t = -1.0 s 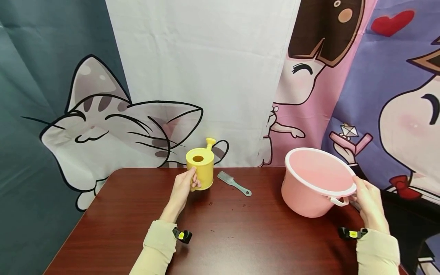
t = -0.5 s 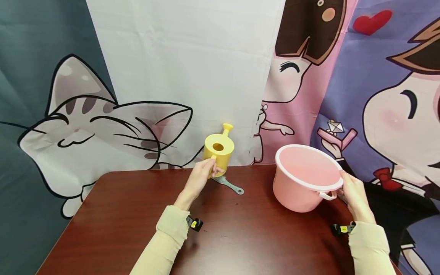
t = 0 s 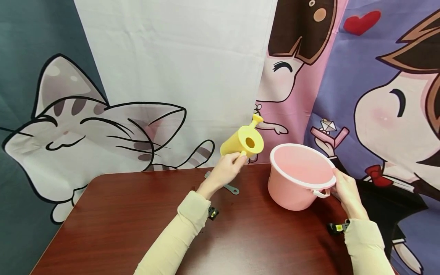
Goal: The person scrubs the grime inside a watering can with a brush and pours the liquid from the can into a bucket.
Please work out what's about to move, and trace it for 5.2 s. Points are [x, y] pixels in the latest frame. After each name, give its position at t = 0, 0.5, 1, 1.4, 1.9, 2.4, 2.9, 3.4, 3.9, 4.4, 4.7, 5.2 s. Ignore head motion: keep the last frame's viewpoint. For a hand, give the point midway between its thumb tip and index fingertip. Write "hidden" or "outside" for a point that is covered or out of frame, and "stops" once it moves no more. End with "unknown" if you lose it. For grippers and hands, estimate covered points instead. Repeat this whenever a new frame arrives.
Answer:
yellow watering can: [243, 143] [260, 144] [273, 145] [276, 145] [280, 144] [284, 141] [293, 137] [299, 137] [310, 141] [309, 136] [308, 137] [308, 140]
left hand: [245, 163] [264, 164] [279, 167] [281, 169] [282, 170] [284, 165] [290, 161] [290, 163] [293, 160] [293, 153] [292, 154] [292, 157]

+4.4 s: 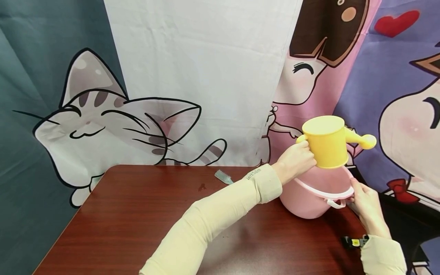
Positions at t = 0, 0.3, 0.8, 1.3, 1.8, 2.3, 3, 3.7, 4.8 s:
yellow watering can: [327, 141] [326, 142] [325, 146] [324, 146] [312, 142] [280, 151] [252, 162] [199, 174] [155, 185]
left hand: [308, 159] [307, 159] [307, 162] [307, 163] [300, 167] [283, 177] [255, 185] [201, 188] [154, 193]

